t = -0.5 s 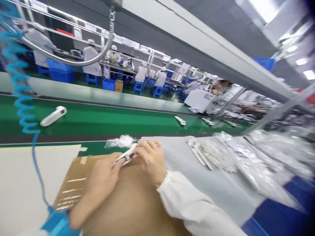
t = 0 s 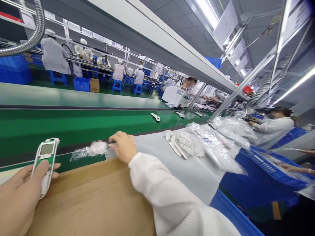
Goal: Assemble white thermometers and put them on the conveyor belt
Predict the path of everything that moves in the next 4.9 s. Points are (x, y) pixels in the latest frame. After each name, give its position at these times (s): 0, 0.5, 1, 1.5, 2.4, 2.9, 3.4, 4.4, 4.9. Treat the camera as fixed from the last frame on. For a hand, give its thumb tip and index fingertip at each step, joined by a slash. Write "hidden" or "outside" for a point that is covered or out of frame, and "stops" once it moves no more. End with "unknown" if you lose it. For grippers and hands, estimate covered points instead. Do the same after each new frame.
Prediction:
white thermometer: (92, 164) (91, 161) (91, 159) (96, 158) (86, 171) (43, 151) (1, 133) stops
white thermometer: (156, 117) (156, 117) (156, 117) (156, 117) (156, 117) (156, 117) (156, 117) (89, 166) (50, 164)
white plastic thermometer cover: (173, 144) (168, 143) (88, 157) hidden hidden hidden hidden hidden hidden
right hand: (114, 142)/(113, 141) (167, 130)/(165, 130) (92, 160)/(94, 152) (98, 158)/(97, 158) (93, 157)/(87, 159) (97, 150)/(96, 158) (119, 131)/(118, 133) (97, 157)/(96, 158) (105, 147)/(106, 146)

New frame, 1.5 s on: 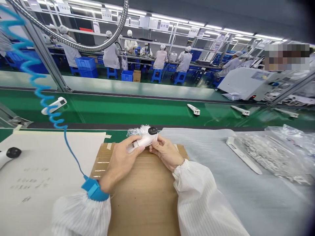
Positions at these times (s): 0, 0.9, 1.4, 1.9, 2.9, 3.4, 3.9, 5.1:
white thermometer: (143, 140) (135, 148) (108, 125) (89, 109) stops
white thermometer: (194, 109) (194, 109) (194, 109) (194, 109) (140, 145) (117, 135) (124, 138) (132, 140)
white plastic thermometer cover: (244, 155) (244, 155) (244, 155) (244, 155) (244, 155) (244, 155) (242, 154) (135, 139)
left hand: (142, 146)/(143, 140) (150, 150)/(148, 137) unknown
right hand: (152, 140)/(148, 140) (149, 137)/(143, 138) (150, 132)/(147, 139) (166, 119)/(164, 121) (152, 139)/(150, 139) (151, 132)/(152, 131) (234, 142)/(241, 147) (141, 136)/(141, 128)

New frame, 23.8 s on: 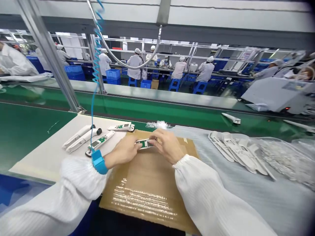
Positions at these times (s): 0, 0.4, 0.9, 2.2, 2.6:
open thermometer with green circuit board: (144, 144) (155, 121) (148, 117) (157, 122) (163, 126)
white plastic thermometer cover: hidden hidden hidden (207, 129) (164, 126)
right hand: (151, 139)/(151, 139) (173, 126)/(173, 130) (171, 124)/(172, 123) (212, 116)/(213, 117) (169, 124)/(166, 123)

